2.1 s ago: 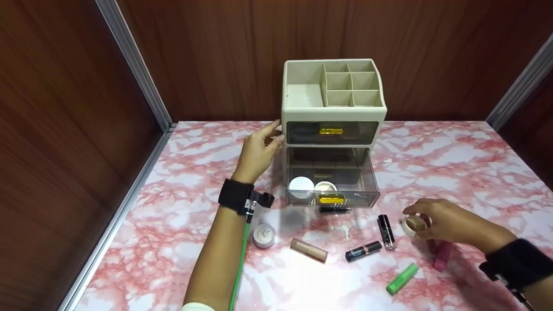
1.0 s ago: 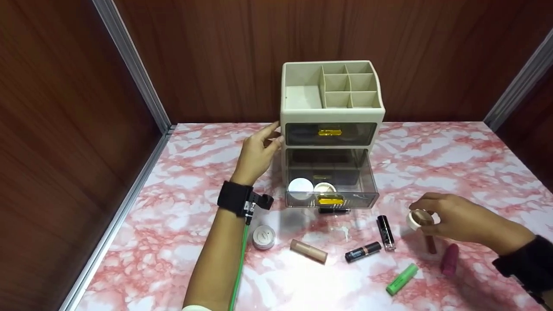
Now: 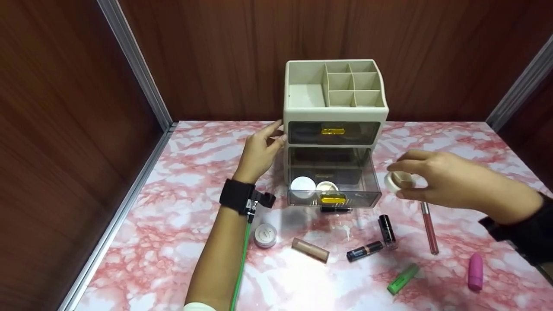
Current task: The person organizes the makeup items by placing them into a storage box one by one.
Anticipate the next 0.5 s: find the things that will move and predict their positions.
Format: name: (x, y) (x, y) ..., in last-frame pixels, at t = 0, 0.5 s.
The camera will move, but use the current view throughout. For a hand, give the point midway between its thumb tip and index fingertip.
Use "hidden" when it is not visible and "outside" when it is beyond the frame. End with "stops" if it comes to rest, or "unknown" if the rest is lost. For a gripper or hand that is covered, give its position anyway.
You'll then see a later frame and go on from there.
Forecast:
round cream concealer palette jar: (399, 181) (374, 174)
right hand: (397, 180) (375, 176)

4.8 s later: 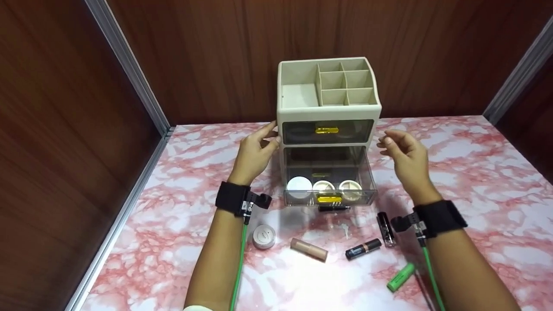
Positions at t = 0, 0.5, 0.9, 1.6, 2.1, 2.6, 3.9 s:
left hand: (283, 126) (282, 126) (282, 126) (276, 132) (273, 166) (284, 214) (282, 227)
right hand: (389, 135) (373, 143) stops

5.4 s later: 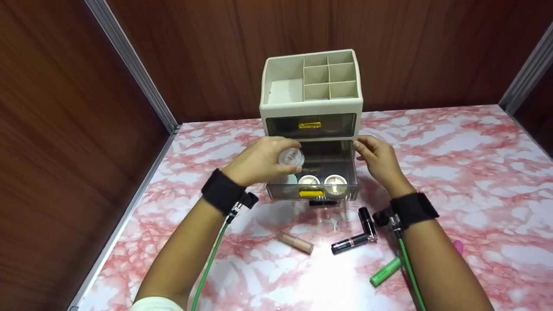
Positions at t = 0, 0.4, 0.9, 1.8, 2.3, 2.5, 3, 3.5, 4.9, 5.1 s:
left hand: (305, 156) (311, 163) (305, 166) (300, 169) (305, 168) (305, 164) (290, 171) (273, 175) (269, 190) (272, 187)
right hand: (357, 138) (357, 138) (357, 138) (357, 138) (357, 138) (357, 139) (357, 139) (368, 131) unknown

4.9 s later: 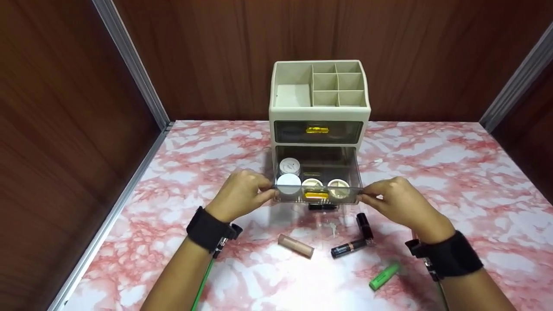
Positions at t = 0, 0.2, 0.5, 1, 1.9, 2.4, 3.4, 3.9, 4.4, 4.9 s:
translucent jar drawer with gold handle: (316, 182) (317, 180) (316, 175) (316, 168) (315, 157) stops
left hand: (275, 193) (278, 189) (278, 183) (278, 172) (279, 158) (279, 154) (279, 149) stops

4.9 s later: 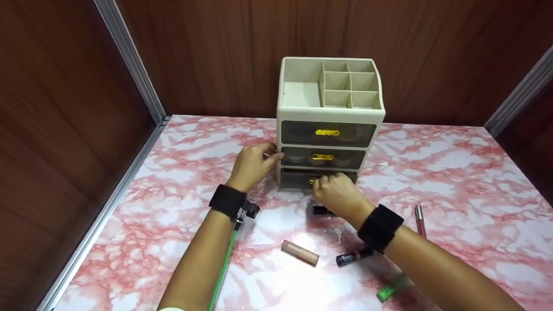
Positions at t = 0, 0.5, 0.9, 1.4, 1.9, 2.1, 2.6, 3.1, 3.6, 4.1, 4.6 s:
translucent smoky drawer with gold handle: (316, 179) (319, 186) (319, 190) (318, 195) (318, 202) stops
right hand: (330, 185) (331, 199) (331, 204) (333, 212) (334, 220) (334, 223) (333, 225) (333, 228) (372, 228) (408, 223) (430, 226)

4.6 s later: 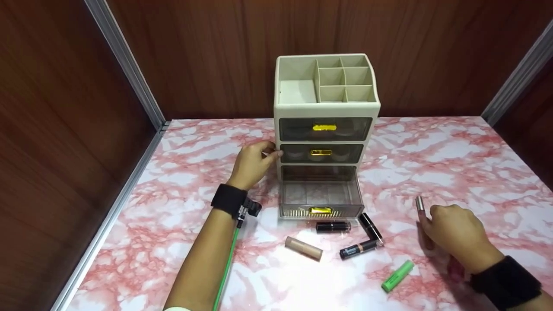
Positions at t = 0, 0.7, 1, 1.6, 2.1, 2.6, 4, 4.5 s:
red lip gloss tube with silver cap: (425, 221) (425, 222) (421, 218) (403, 220) (399, 215) (374, 205) (310, 185) (299, 190)
right hand: (432, 216) (430, 221) (425, 216) (410, 219) (400, 212) (377, 200) (316, 185) (308, 183)

